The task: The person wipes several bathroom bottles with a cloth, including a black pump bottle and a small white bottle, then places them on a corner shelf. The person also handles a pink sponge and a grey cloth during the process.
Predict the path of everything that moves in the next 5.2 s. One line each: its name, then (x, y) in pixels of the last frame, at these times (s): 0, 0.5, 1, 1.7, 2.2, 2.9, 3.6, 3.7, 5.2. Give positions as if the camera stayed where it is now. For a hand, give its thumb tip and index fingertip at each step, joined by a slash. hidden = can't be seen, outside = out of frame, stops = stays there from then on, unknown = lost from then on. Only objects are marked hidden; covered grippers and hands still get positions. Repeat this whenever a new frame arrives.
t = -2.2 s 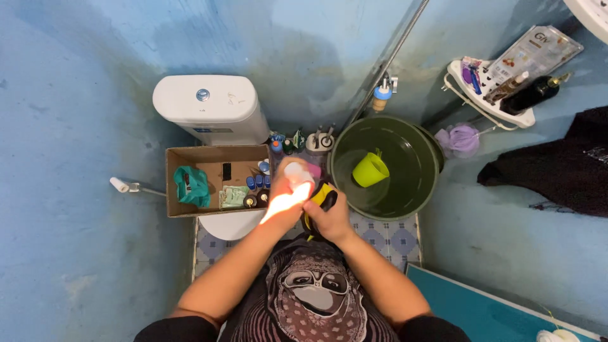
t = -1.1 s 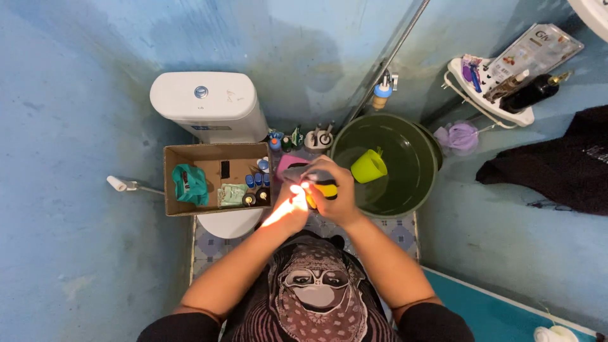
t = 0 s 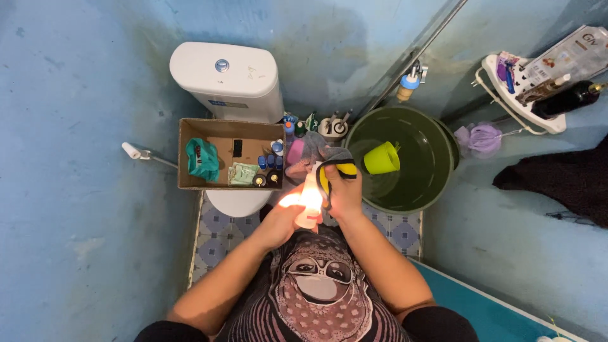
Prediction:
small white bottle: (311, 199) (305, 201) (306, 190) (307, 193) (307, 174) (301, 174) (300, 188) (303, 188) (320, 187)
grey and yellow cloth: (330, 163) (320, 162) (320, 172) (305, 154) (343, 171) (339, 177) (320, 181) (319, 183) (344, 157)
left hand: (305, 204)/(320, 189) (299, 197)/(318, 196) (297, 186)/(315, 174) (309, 196)/(315, 186) (294, 173)/(313, 167) (287, 169)/(308, 166) (288, 168)/(304, 168) (294, 185)/(305, 170) (316, 210)/(309, 168)
right hand: (329, 164)/(326, 157) (322, 163)/(316, 158) (323, 192)/(323, 167) (309, 148)/(303, 140) (360, 162)/(349, 144) (350, 173)/(342, 157) (305, 206)/(309, 173) (305, 205)/(312, 174) (345, 178)/(363, 137)

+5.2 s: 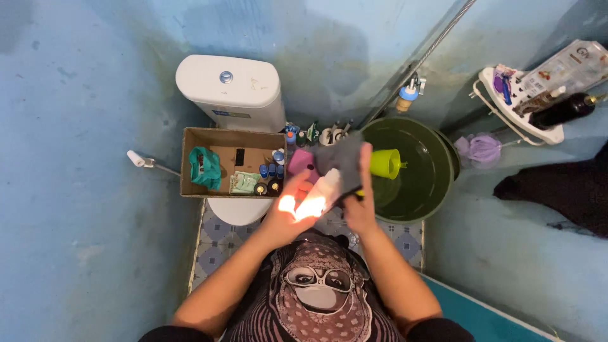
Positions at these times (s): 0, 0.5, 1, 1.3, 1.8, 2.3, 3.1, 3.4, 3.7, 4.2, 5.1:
small white bottle: (319, 195) (310, 187) (330, 182) (330, 173) (379, 189) (399, 208) (455, 136) (516, 105) (549, 69) (537, 73) (548, 72)
grey and yellow cloth: (343, 165) (338, 176) (333, 180) (345, 181) (376, 198) (384, 204) (431, 175) (472, 176) (497, 185) (500, 181) (500, 180)
left hand: (315, 217)/(309, 175) (311, 204)/(308, 170) (317, 198)/(320, 172) (321, 197)/(324, 165) (373, 210)/(377, 172) (397, 189)/(399, 171) (449, 149)/(458, 120) (512, 116)/(523, 91) (545, 82)/(557, 58) (534, 83)/(543, 63) (547, 78)/(557, 63)
right hand: (344, 186)/(362, 146) (330, 182)/(338, 170) (327, 189)/(331, 167) (339, 183)/(340, 177) (368, 196)/(366, 186) (377, 205)/(373, 195) (449, 162)/(433, 159) (490, 165)/(477, 163) (514, 174)/(499, 173) (512, 172)/(503, 173) (511, 173)/(504, 174)

